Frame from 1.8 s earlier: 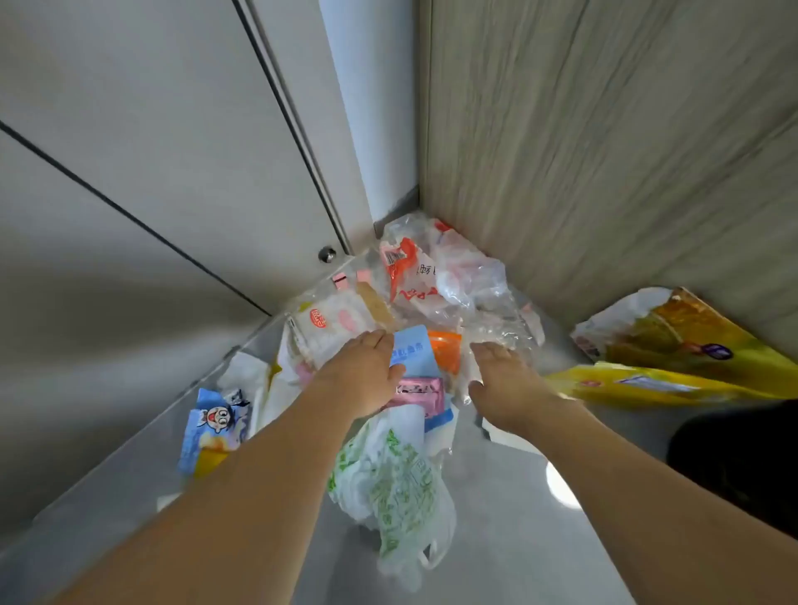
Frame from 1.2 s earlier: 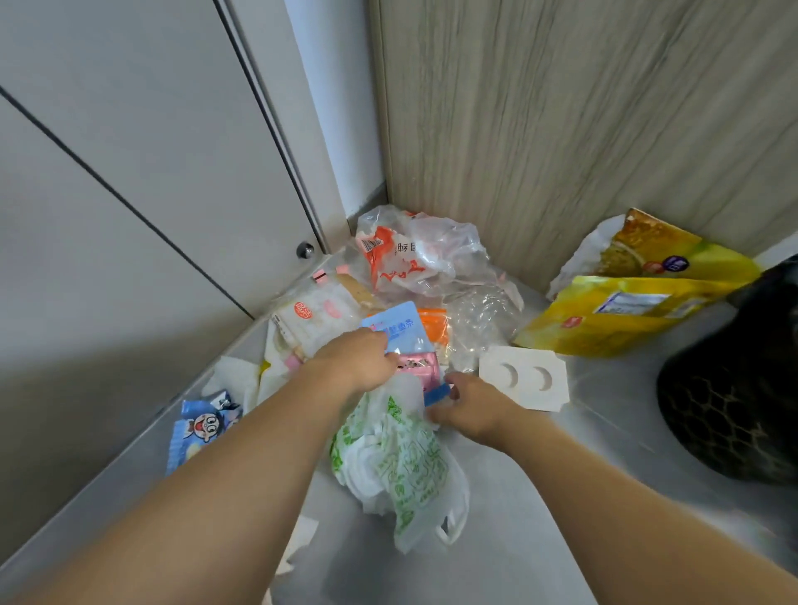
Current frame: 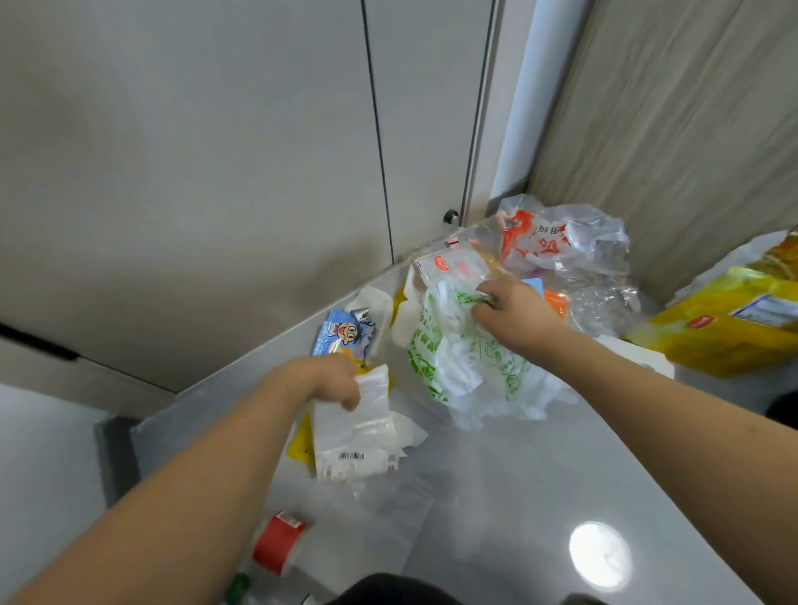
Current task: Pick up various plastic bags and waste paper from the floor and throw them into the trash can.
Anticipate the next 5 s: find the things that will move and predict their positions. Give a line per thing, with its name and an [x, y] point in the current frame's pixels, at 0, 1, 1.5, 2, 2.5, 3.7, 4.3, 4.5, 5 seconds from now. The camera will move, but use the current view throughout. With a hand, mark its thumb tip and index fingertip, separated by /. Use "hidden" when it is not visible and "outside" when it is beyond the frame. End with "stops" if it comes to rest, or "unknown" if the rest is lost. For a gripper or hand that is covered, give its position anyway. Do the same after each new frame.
white plastic bag with green print: [474, 355] outside outside outside outside outside outside stops
white packet with barcode: [352, 430] outside outside outside outside hidden hidden hidden hidden
white cardboard insert with two holes: [638, 355] [638, 355] [638, 355] [638, 355] [638, 355] [638, 355] [638, 355] [638, 355] [596, 366]
left hand: [350, 407]/[349, 388] outside outside outside outside outside [452, 357]/[441, 350] [487, 360]/[485, 358] [457, 350]/[465, 338]
right hand: [481, 307]/[487, 316] outside outside outside outside outside [637, 388]/[618, 365] [612, 396]/[596, 368] [607, 392]/[598, 360]

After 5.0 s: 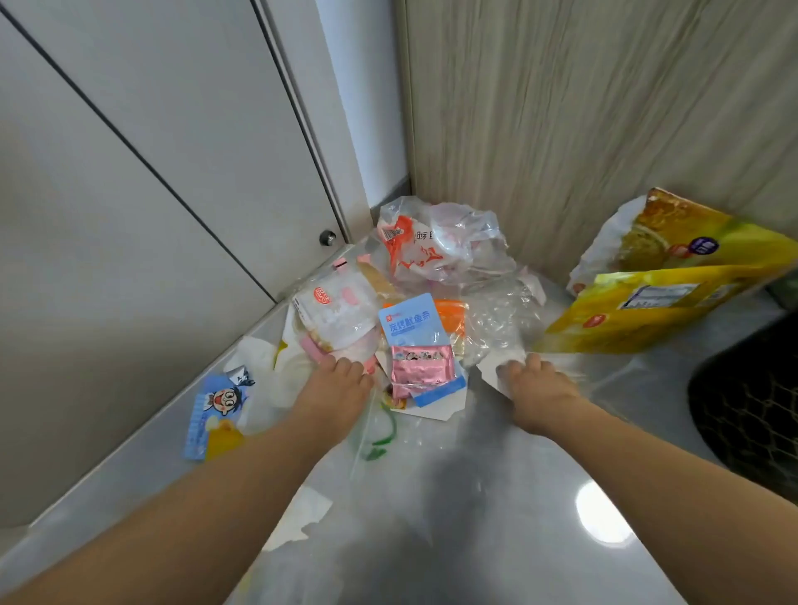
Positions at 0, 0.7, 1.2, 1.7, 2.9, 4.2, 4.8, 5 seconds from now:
small clear zip bag: [362, 430] [528, 364] hidden outside hidden hidden hidden hidden
white cardboard insert with two holes: [511, 372] [753, 390] outside outside stops
green plastic loop handle: [380, 433] [380, 433] [380, 433] [380, 433] [380, 433] [507, 289] outside outside
small pink wrapper: [421, 369] [421, 369] [421, 369] [421, 369] [421, 369] [580, 291] outside outside
light blue flat pouch: [415, 334] [415, 334] [415, 334] [415, 334] [415, 334] [591, 369] [746, 458] [746, 458]
left hand: [348, 395]/[359, 376] [492, 280]/[522, 283] outside outside [352, 462]/[351, 453] [480, 290]/[478, 311] outside outside
right hand: [522, 403]/[511, 366] outside/[748, 384] outside outside [481, 452]/[470, 428] [619, 291]/[614, 298] outside outside

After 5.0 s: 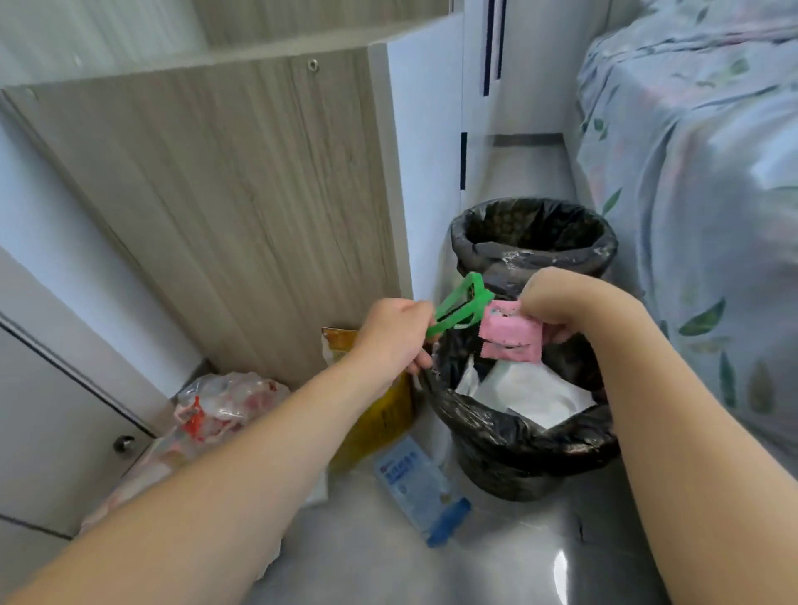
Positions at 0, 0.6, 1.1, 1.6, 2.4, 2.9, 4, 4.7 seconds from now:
green plastic loop handle: [459, 306] [492, 390] [492, 390] [492, 390] [492, 390] [492, 390] hidden hidden
small pink wrapper: [511, 332] [473, 385] [473, 385] hidden hidden hidden hidden hidden
light blue flat pouch: [420, 489] [420, 489] [420, 489] [329, 576] [312, 586] [308, 390] [534, 415] [534, 415]
white cardboard piece with one hole: [245, 562] [245, 562] [245, 562] [245, 562] [252, 518] [230, 367] [501, 367] [501, 367]
left hand: [428, 308]/[438, 328] [351, 360]/[353, 380] [275, 484]/[281, 484] outside/[218, 599] [233, 535]/[234, 530] [163, 372]/[169, 374] [453, 340]/[473, 326] [127, 541]/[137, 532]
right hand: [535, 308]/[529, 321] [441, 334]/[438, 342] [376, 473]/[390, 455] [362, 561]/[358, 564] [324, 542]/[326, 547] [332, 363]/[331, 374] [559, 341]/[549, 352] [206, 511]/[208, 497]

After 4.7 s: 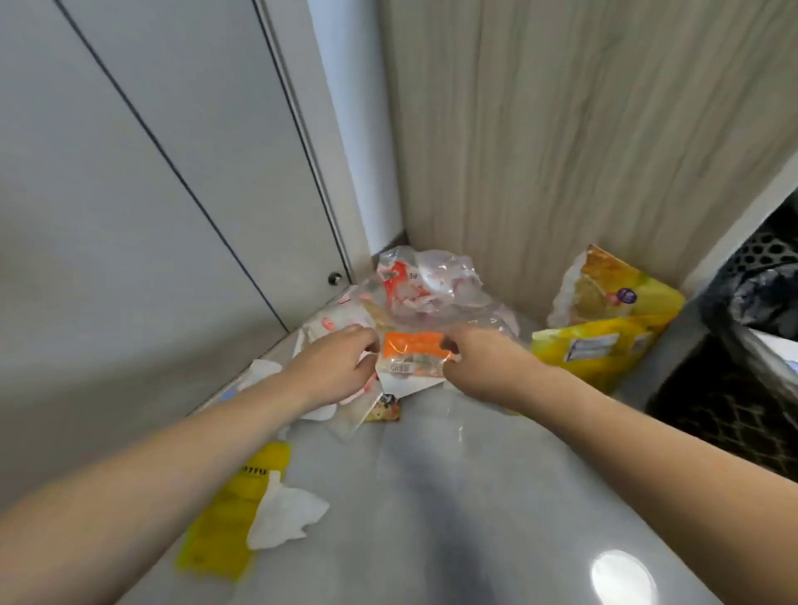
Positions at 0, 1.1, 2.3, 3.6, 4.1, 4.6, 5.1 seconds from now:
crumpled white tissue: [284, 514] [389, 396] outside hidden hidden hidden hidden
thin clear plastic bag: hidden [455, 407] outside hidden hidden hidden hidden
yellow WAITU pouch: [231, 514] [231, 514] hidden [227, 504] [232, 503] [197, 467] [376, 303]
large frosted zip bag: hidden hidden hidden outside outside [263, 512] [474, 393]
left hand: [372, 354]/[375, 350] [377, 385]/[373, 385] outside [229, 516]/[191, 513] [229, 516]/[219, 508] [191, 508]/[204, 485] [343, 347]/[364, 313]
right hand: [453, 360]/[445, 349] [456, 416]/[458, 402] outside [246, 505]/[259, 469] [300, 537]/[307, 511] [306, 444]/[291, 454] [470, 323]/[450, 331]

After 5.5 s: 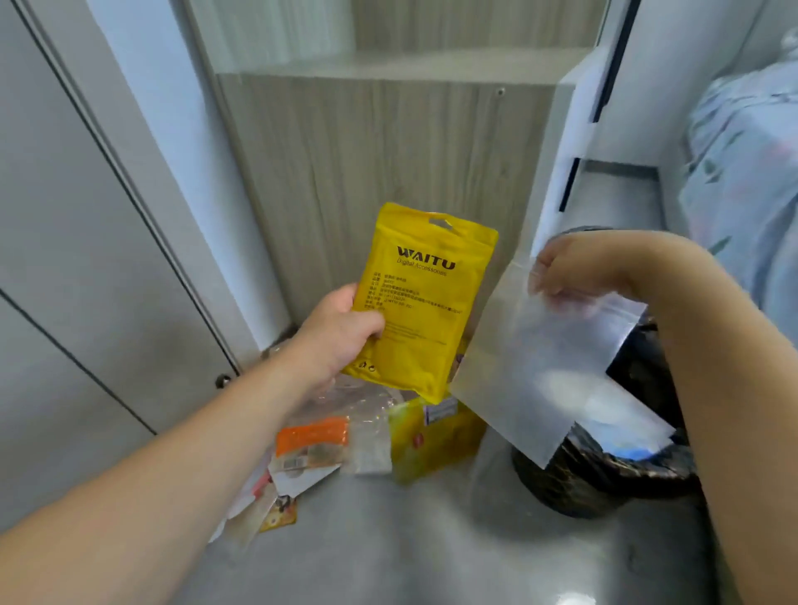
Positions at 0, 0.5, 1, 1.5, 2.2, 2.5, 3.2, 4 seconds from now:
yellow WAITU pouch: [420, 301] [569, 312] [609, 366] [601, 402] stops
large frosted zip bag: [542, 362] [647, 389] [668, 416] stops
blue cartoon snack wrapper: [53, 589] [53, 589] [53, 589] [53, 589] [53, 589] [53, 589] [88, 568] [91, 537]
white plastic tray: [198, 514] [198, 514] [198, 514] [198, 514] [198, 514] [198, 514] [198, 514] [162, 473]
left hand: [381, 331]/[398, 311] [510, 322]/[527, 317] [562, 343]/[562, 347] [561, 333]/[550, 330] [237, 390]/[235, 374] [124, 501]/[121, 479] [126, 594]/[98, 584] [94, 581]/[94, 570]
right hand: [555, 288]/[549, 300] [662, 346]/[657, 345] [666, 348]/[662, 360] [615, 341]/[614, 351] [307, 385]/[307, 368] [224, 482]/[216, 454] [176, 540]/[177, 516] [169, 481]/[175, 492]

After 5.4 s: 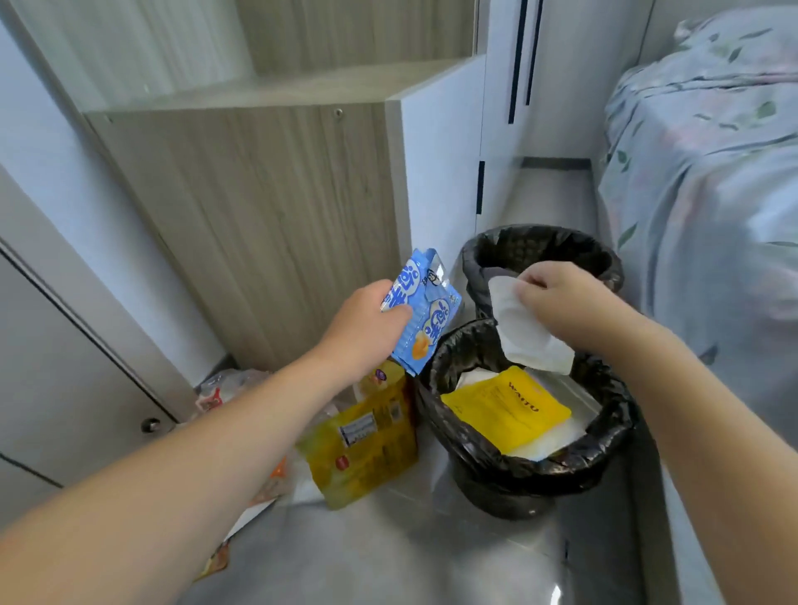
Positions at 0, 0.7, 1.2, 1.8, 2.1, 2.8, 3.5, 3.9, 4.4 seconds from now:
blue cartoon snack wrapper: [421, 309] [480, 337] [517, 368] [455, 396] [455, 396] hidden hidden hidden hidden
white plastic tray: [529, 327] [515, 413] [517, 428] [492, 425] [492, 425] hidden hidden hidden hidden
folded white tissue: outside outside outside outside outside outside [65, 598] [59, 599] [96, 475]
white paper food bag with red logo: [158, 481] [158, 481] [158, 481] [158, 481] [158, 481] [158, 481] [167, 475] [106, 474] [208, 409]
left hand: [402, 306]/[400, 315] [465, 330]/[459, 338] [485, 388]/[486, 385] [408, 342]/[407, 347] [231, 373]/[234, 366] [92, 598]/[63, 589] outside/[75, 604] outside [63, 472]/[82, 466]
right hand: [517, 281]/[508, 298] [499, 429]/[511, 404] [528, 426]/[531, 416] [462, 352]/[458, 336] [307, 388]/[310, 360] [130, 549]/[138, 522] [158, 520]/[167, 505] [97, 452]/[101, 458] [226, 360]/[210, 369]

